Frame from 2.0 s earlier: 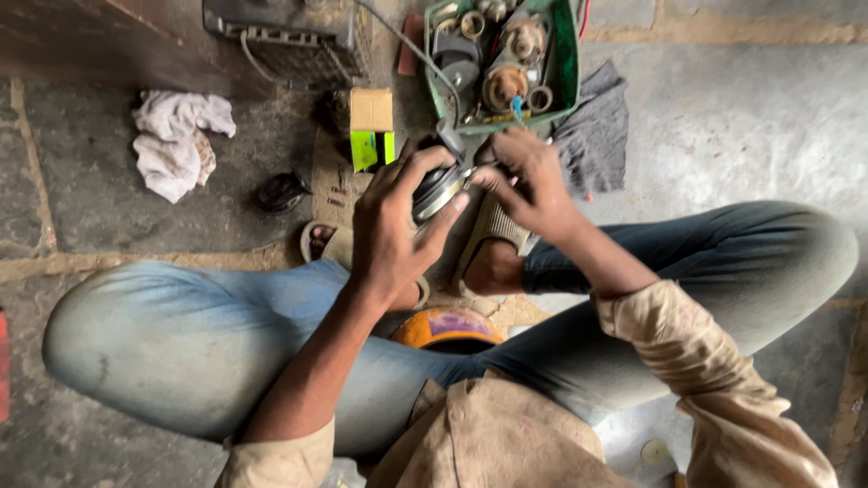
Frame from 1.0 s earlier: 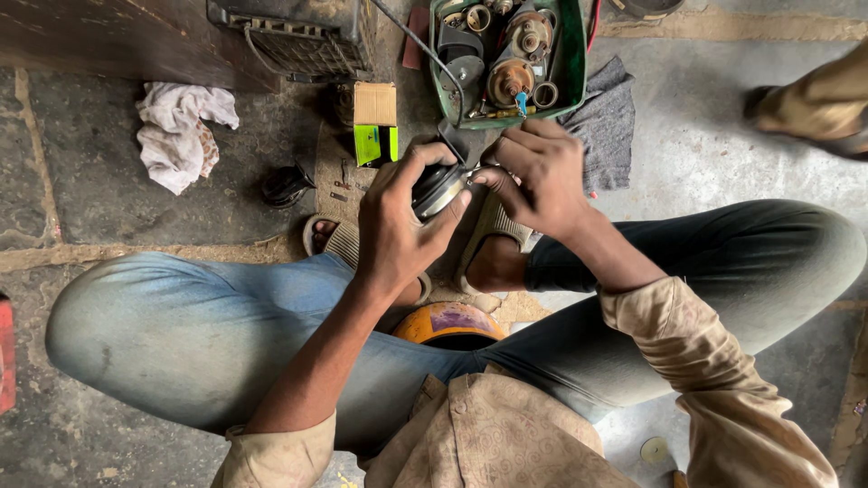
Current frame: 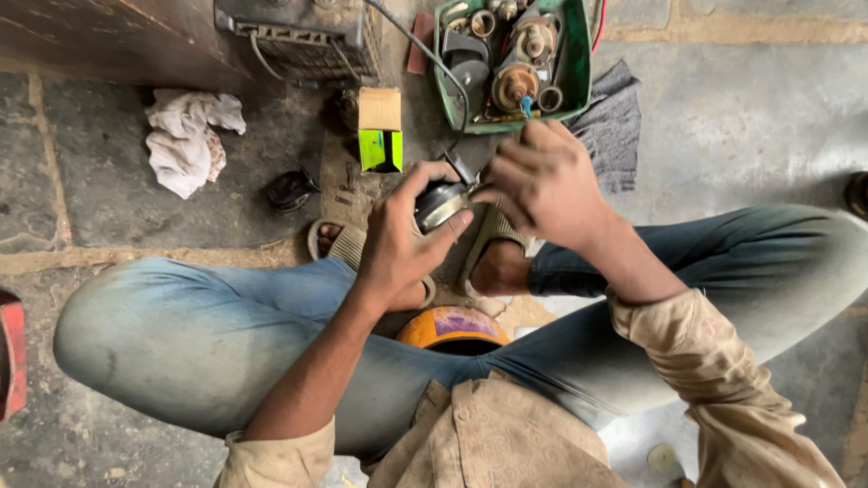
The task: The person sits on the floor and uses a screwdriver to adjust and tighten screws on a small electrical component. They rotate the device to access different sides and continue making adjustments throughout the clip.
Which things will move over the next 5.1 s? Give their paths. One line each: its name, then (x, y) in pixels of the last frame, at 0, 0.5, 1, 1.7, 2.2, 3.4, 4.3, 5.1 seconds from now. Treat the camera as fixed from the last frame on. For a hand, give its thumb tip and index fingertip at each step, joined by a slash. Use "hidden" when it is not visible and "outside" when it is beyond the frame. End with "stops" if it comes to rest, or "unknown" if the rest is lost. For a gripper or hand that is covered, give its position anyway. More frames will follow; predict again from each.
round black and silver vehicle horn: (442, 201) (412, 173) (432, 192) (429, 195) (415, 177) (403, 162) (440, 163) (442, 176)
small silver spanner: (481, 186) (487, 166) (494, 179) (477, 187) (460, 206) (444, 239) (493, 149) (488, 157)
left hand: (472, 211)/(455, 178) (416, 174)/(397, 129) (428, 200)/(435, 158) (424, 197)/(444, 178) (406, 168)/(422, 157) (393, 161)/(402, 144) (479, 217)/(375, 143) (454, 187)/(446, 156)
right hand: (478, 203)/(508, 180) (484, 173)/(510, 166) (491, 198)/(503, 177) (489, 196)/(482, 179) (472, 209)/(469, 213) (439, 218)/(428, 226) (482, 151)/(485, 178) (496, 172)/(486, 150)

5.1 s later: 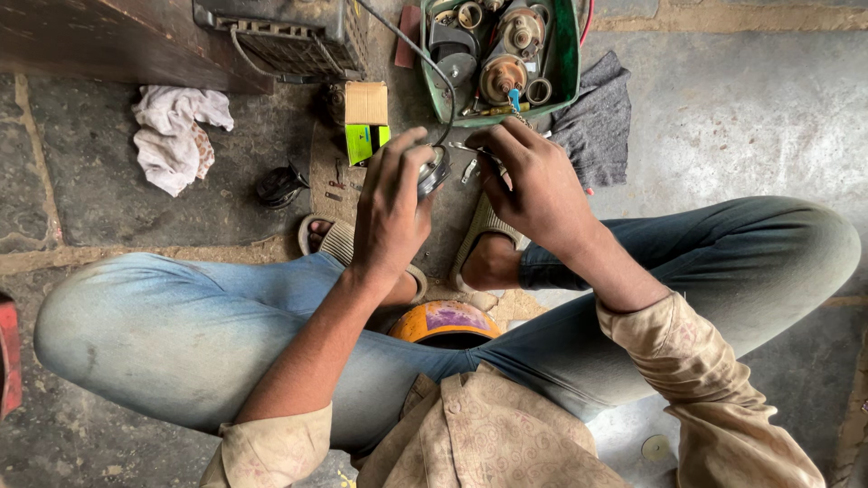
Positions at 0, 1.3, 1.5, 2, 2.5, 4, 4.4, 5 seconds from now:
round black and silver vehicle horn: (427, 169) (426, 172) (411, 164) (387, 153) (360, 138) (351, 136) (354, 137) (361, 136)
small silver spanner: (472, 149) (449, 127) (426, 91) (390, 77) (353, 60) (346, 65) (346, 67) (360, 61)
screwdriver with green handle and yellow sleeve: hidden hidden (427, 207) (472, 145) (458, 162) (455, 158) (456, 165) (468, 162)
left hand: (440, 180)/(431, 149) (444, 178)/(427, 149) (427, 164)/(405, 132) (414, 142)/(381, 124) (392, 128)/(351, 112) (390, 124)/(345, 120) (392, 124)/(346, 125) (398, 129)/(352, 127)
right hand: (480, 165)/(470, 143) (506, 96)/(491, 94) (415, 179)/(407, 209) (448, 153)/(460, 147) (501, 197)/(485, 163) (481, 185)/(498, 154) (484, 194)/(496, 169) (491, 185)/(519, 174)

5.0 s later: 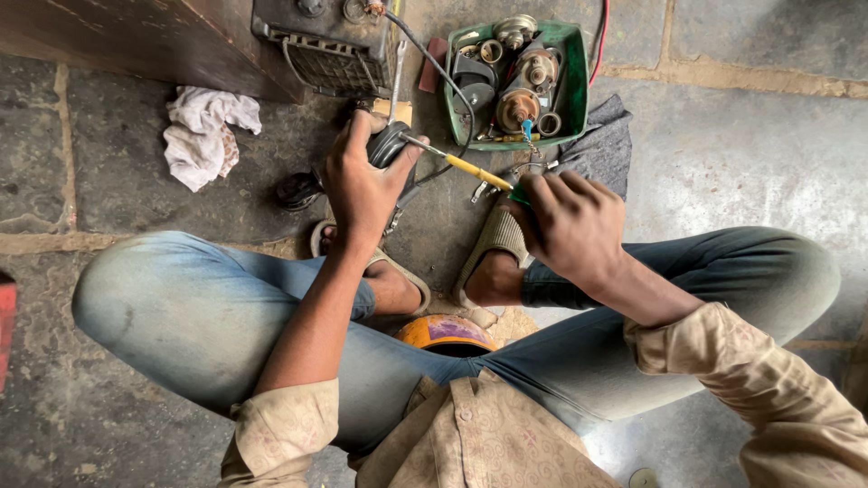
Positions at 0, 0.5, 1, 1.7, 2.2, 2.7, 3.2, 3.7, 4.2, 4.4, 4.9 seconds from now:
round black and silver vehicle horn: (389, 146) (391, 150) (394, 151) (395, 152) (391, 148) (387, 150) (388, 150) (396, 163) (398, 166) (392, 152) (468, 213)
small silver spanner: (397, 79) (403, 83) (406, 89) (407, 88) (401, 82) (399, 83) (398, 86) (412, 104) (412, 105) (404, 84) (504, 172)
screwdriver with green handle and yellow sleeve: (488, 178) (488, 197) (486, 194) (489, 188) (486, 186) (482, 186) (483, 187) (489, 209) (489, 217) (494, 204) (551, 134)
left hand: (424, 142)/(382, 137) (429, 146)/(385, 140) (433, 146)/(390, 140) (430, 146)/(388, 140) (426, 142)/(385, 137) (423, 142)/(380, 140) (423, 142)/(380, 140) (426, 156)/(388, 154) (429, 158)/(392, 154) (426, 142)/(388, 144) (482, 207)/(460, 204)
right hand: (506, 200)/(532, 193) (501, 204)/(510, 218) (504, 213)/(525, 212) (509, 210)/(531, 204) (504, 223)/(514, 187) (510, 216)/(508, 177) (509, 216)/(506, 177) (511, 218)/(494, 226) (517, 220)/(500, 241) (518, 228)/(508, 208) (501, 180)/(504, 167)

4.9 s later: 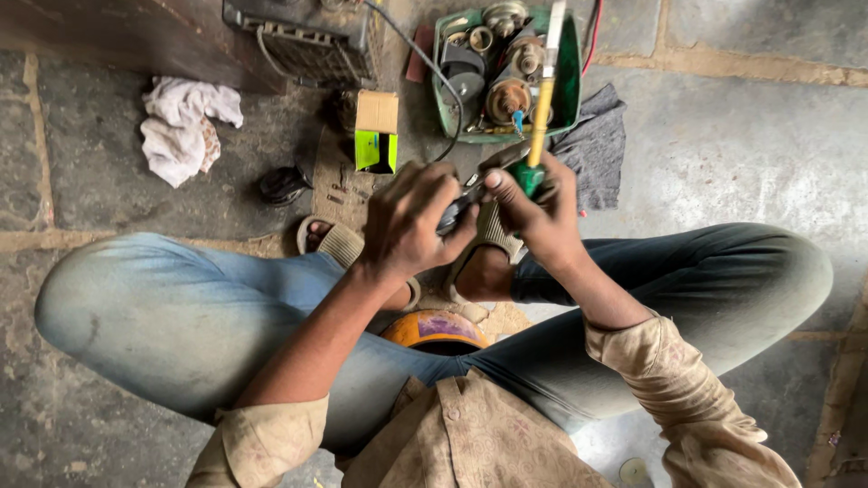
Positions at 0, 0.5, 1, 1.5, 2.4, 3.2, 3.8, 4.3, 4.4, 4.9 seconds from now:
round black and silver vehicle horn: (454, 210) (456, 230) (451, 206) (455, 216) (454, 215) (440, 182) (468, 208) (465, 205) (464, 203) (455, 201)
small silver spanner: (491, 168) (502, 167) (512, 167) (503, 183) (506, 178) (523, 154) (515, 161) (519, 156) (526, 158) (515, 182)
screwdriver with green handle and yellow sleeve: (540, 129) (476, 219) (575, 133) (563, 149) (561, 137) (605, 137) (572, 144) (581, 144) (579, 154) (588, 160)
left hand: (469, 204)/(446, 201) (488, 222)/(464, 189) (466, 204)/(461, 169) (480, 202)/(459, 181) (466, 209)/(460, 185) (456, 181)/(439, 138) (471, 207)/(462, 183) (474, 211)/(464, 185) (473, 211)/(462, 183) (483, 221)/(467, 168)
right hand: (488, 177)/(492, 163) (475, 221)/(474, 201) (521, 166)/(512, 163) (504, 185)/(506, 178) (513, 176)/(506, 174) (540, 150)/(533, 163) (519, 161)/(518, 157) (523, 161)/(525, 156) (528, 159)/(530, 154) (521, 185)/(520, 176)

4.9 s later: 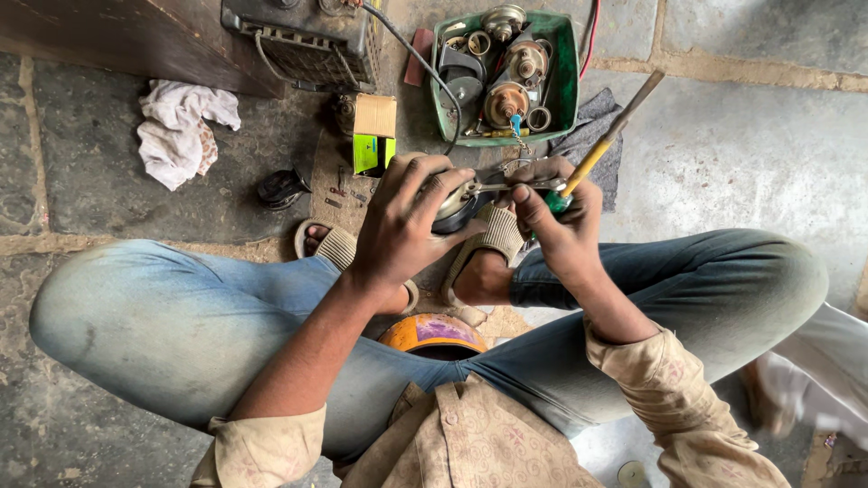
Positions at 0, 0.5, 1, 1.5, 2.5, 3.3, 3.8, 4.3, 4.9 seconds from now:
round black and silver vehicle horn: (453, 205) (452, 207) (457, 206) (467, 200) (397, 155) (368, 138) (362, 135) (367, 140) (375, 142)
small silver spanner: (513, 186) (512, 192) (510, 190) (502, 167) (396, 88) (357, 63) (350, 63) (361, 69) (376, 79)
screwdriver with green handle and yellow sleeve: (586, 164) (582, 171) (580, 163) (546, 143) outside (461, 179) (459, 179) (461, 182) (463, 197)
left hand: (481, 225)/(465, 172) (476, 227)/(469, 180) (478, 232)/(470, 181) (476, 226)/(464, 179) (425, 164)/(380, 142) (397, 143)/(351, 117) (387, 145)/(343, 117) (394, 154)/(350, 126) (391, 153)/(356, 126)
right hand: (519, 189)/(518, 180) (519, 195)/(515, 187) (517, 191)/(513, 184) (510, 183)/(519, 164) outside (491, 220)/(484, 178) (500, 221)/(482, 181) (507, 216)/(489, 184) (479, 229)/(500, 204)

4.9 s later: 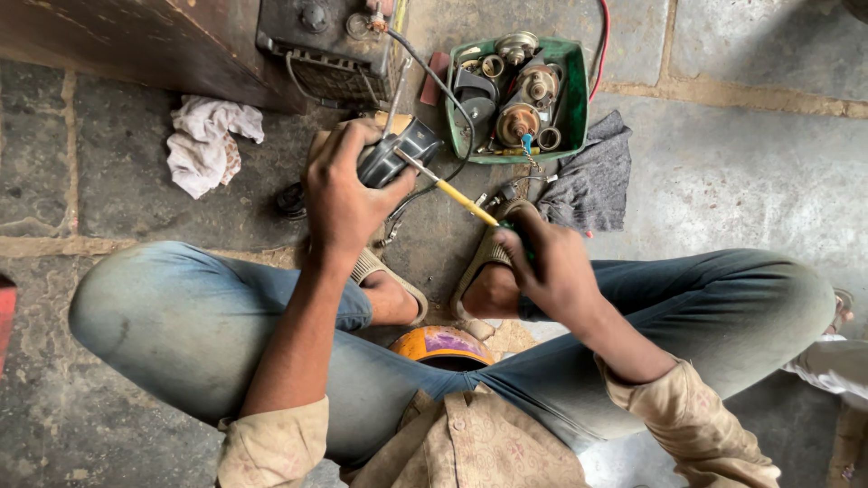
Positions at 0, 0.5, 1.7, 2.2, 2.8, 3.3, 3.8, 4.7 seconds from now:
round black and silver vehicle horn: (393, 156) (391, 156) (399, 166) (416, 174) (464, 232) stops
small silver spanner: (397, 98) (395, 100) (407, 108) (436, 123) (503, 209) (516, 207) (507, 213) (510, 211)
screwdriver with green handle and yellow sleeve: (476, 210) (478, 203) (476, 228) (498, 225) (547, 213) (585, 182) (568, 194) (568, 190)
left hand: (408, 167)/(376, 141) (408, 165)/(375, 142) (411, 175)/(386, 151) (435, 187)/(406, 163) (489, 238)/(475, 213) (481, 230)/(479, 195) (479, 231)/(465, 219) (476, 231)/(467, 218)
right hand: (490, 242)/(511, 218) (501, 235)/(518, 221) (500, 245)/(483, 248) (517, 258)/(522, 210) (500, 214)/(504, 209) (532, 198)/(521, 202) (511, 213)/(512, 215) (509, 209)/(513, 210)

